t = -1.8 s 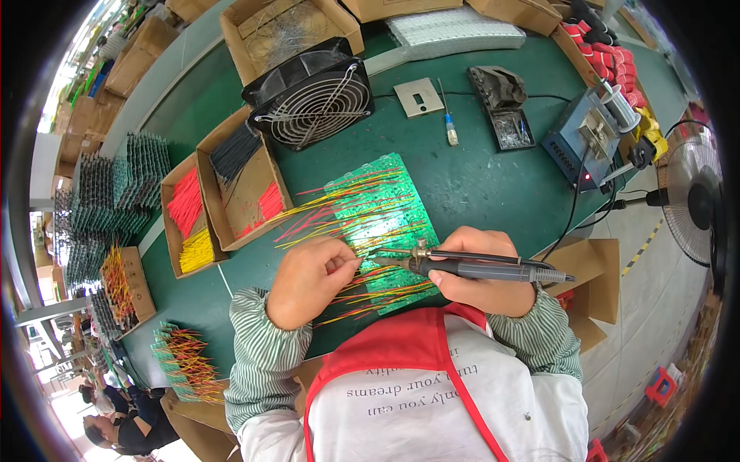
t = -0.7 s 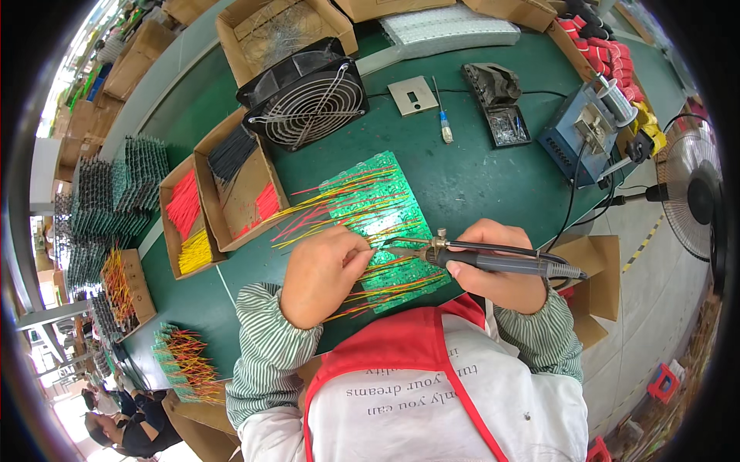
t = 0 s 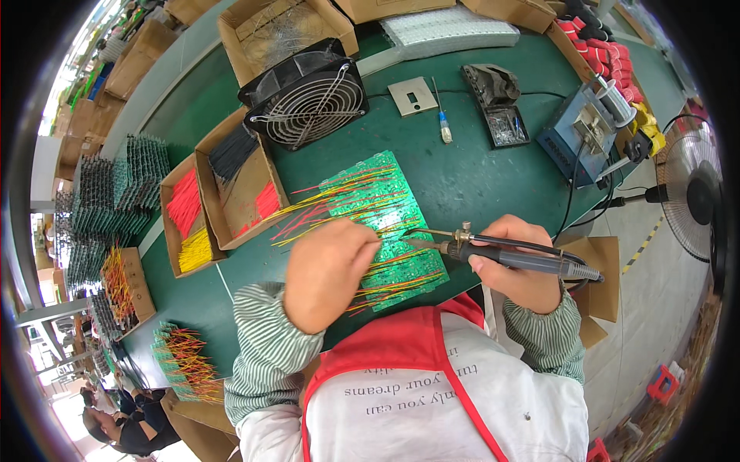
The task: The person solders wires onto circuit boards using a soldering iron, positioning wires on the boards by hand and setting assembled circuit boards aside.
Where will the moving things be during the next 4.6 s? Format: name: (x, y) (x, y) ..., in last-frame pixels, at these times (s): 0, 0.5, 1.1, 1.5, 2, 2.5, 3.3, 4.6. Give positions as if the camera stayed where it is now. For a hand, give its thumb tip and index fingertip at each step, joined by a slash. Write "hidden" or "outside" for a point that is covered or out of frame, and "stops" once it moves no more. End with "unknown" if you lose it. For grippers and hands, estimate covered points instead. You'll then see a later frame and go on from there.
gray soldering iron with solder feeder: (509, 258) (504, 253) (526, 252) (526, 251) (529, 247) (531, 240) (523, 228) (497, 288)
small bunch of short red wires: hidden hidden hidden hidden hidden hidden (261, 185) (346, 281)
left hand: (374, 248)/(369, 242) (386, 245)/(382, 241) (388, 237)/(385, 232) (405, 237)/(402, 232) (407, 236)/(402, 231) (262, 201)/(260, 199) (263, 183)/(260, 183) (357, 281)/(352, 276)
right hand: (475, 261)/(481, 246) (474, 258)/(478, 243) (494, 256)/(501, 242) (495, 253)/(501, 239) (498, 250)/(502, 234) (505, 243)/(509, 229) (496, 231)/(501, 217) (465, 294)/(474, 279)

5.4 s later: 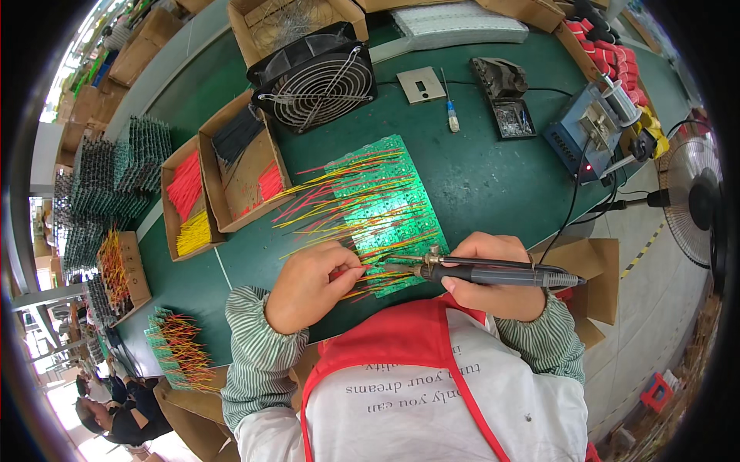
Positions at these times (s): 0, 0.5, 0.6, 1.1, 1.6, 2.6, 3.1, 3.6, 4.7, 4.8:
gray soldering iron with solder feeder: (483, 274) (498, 275) (502, 275) (508, 273) (508, 270) (520, 267) (540, 267) (540, 264) (502, 310) (501, 310)
small bunch of short red wires: (341, 271) (340, 272) (329, 268) (363, 265) (365, 264) (389, 254) (388, 242) (414, 241) (360, 293) (359, 294)
left hand: (359, 273)/(352, 271) (359, 271)/(353, 267) (353, 267)/(348, 262) (380, 264)/(372, 260) (380, 264)/(373, 260) (401, 255)/(395, 251) (394, 244)/(388, 238) (422, 246)/(417, 243) (372, 298)/(367, 293) (372, 298)/(366, 294)
right hand: (449, 280)/(459, 268) (467, 277)/(477, 265) (471, 277)/(480, 265) (478, 279)/(485, 265) (477, 274)/(485, 262) (493, 275)/(497, 259) (513, 269)/(519, 255) (512, 269)/(517, 253) (470, 319)/(479, 306) (467, 319)/(476, 307)

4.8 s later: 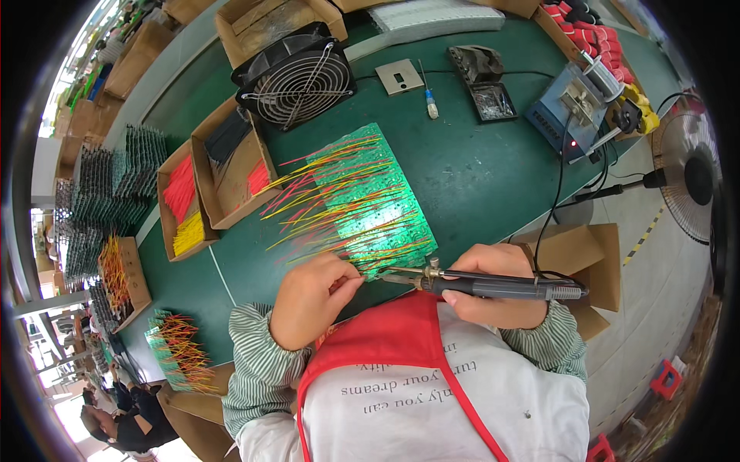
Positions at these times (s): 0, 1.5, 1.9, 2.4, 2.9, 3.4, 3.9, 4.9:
gray soldering iron with solder feeder: (486, 286) (497, 278) (506, 275) (520, 274) (516, 274) (532, 266) (551, 223) (564, 65)
small bunch of short red wires: (345, 280) (367, 273) (366, 271) (393, 264) (393, 263) hidden hidden hidden
left hand: (357, 284)/(352, 279) (377, 274)/(373, 271) (374, 271)/(368, 269) (398, 267)/(393, 262) (399, 266)/(394, 263) (388, 270)/(383, 267) (250, 176)/(246, 172) (246, 173)/(240, 173)
right hand: (450, 297)/(459, 284) (468, 282)/(475, 271) (477, 286)/(484, 269) (491, 277)/(500, 267) (487, 276)/(495, 266) (503, 269)/(512, 255) (523, 228)/(526, 213) (536, 57)/(530, 55)

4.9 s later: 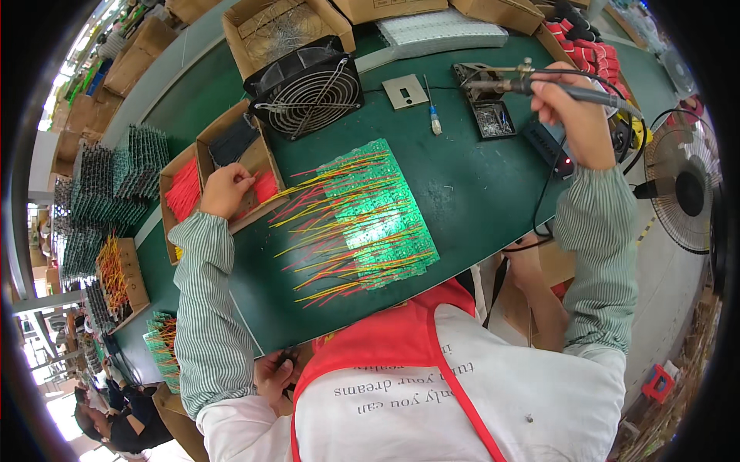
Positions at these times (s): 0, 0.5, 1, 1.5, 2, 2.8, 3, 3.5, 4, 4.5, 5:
gray soldering iron with solder feeder: (564, 91) (574, 99) (570, 98) (566, 102) (560, 117) (557, 118) (555, 117) (551, 115) (546, 114) (539, 110) (536, 116)
right hand: (539, 84)/(533, 80) (551, 91)/(547, 88) (543, 89)/(537, 86) (539, 93)/(535, 91) (533, 107)/(529, 104) (530, 110)/(525, 105) (528, 110)/(523, 106) (525, 108)/(520, 105) (517, 107)/(516, 107) (510, 106)/(504, 102) (509, 113)/(504, 108)

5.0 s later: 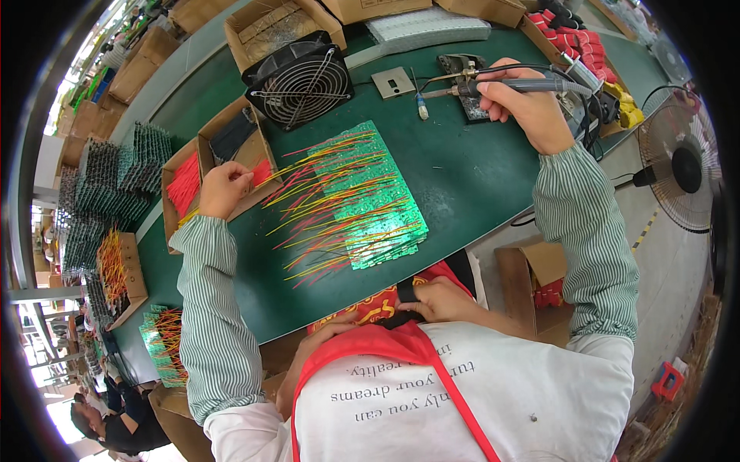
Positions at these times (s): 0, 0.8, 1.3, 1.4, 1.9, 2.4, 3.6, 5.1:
gray soldering iron with solder feeder: (512, 85) (505, 110) (505, 120) (519, 115) (528, 153) (529, 244) (531, 232) (495, 150)
green circuit board panel with red and yellow wires: (367, 195) (367, 195) (367, 195) (367, 195) (367, 195) (367, 195) (367, 195) (144, 350)
left hand: (249, 176)/(247, 178) (248, 168)/(244, 169) (250, 165)/(247, 166) (250, 164)/(246, 165) (286, 190)/(284, 185) (403, 244)/(401, 238) (403, 244)/(401, 239) (138, 381)/(138, 370)
right hand: (485, 84)/(481, 82) (477, 107)/(476, 103) (483, 117)/(483, 110) (494, 111)/(493, 105) (504, 154)/(505, 144) (503, 251)/(514, 238) (504, 235)/(510, 222) (481, 145)/(482, 139)

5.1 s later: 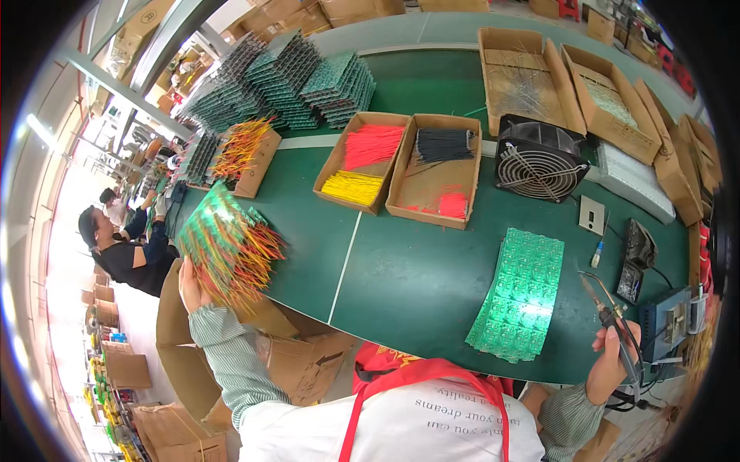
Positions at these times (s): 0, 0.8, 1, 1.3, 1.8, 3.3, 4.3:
gray soldering iron with solder feeder: (619, 337) (618, 344) (619, 341) (621, 335) (625, 329) (605, 323) (578, 322)
green circuit board panel with red and yellow wires: (217, 239) (225, 253) (220, 257) (224, 256) (220, 255) hidden hidden
left hand: (189, 257)/(197, 249) (202, 271)/(204, 286) (198, 265)/(204, 270) (203, 267)/(212, 266) (198, 267)/(208, 263) (381, 155)/(380, 145) (378, 144)/(378, 143)
right hand: (615, 327)/(617, 321) (613, 333)/(617, 326) (616, 330)/(618, 324) (619, 325)/(619, 319) (624, 318)/(625, 311) (596, 312)/(603, 307) (564, 311)/(578, 300)

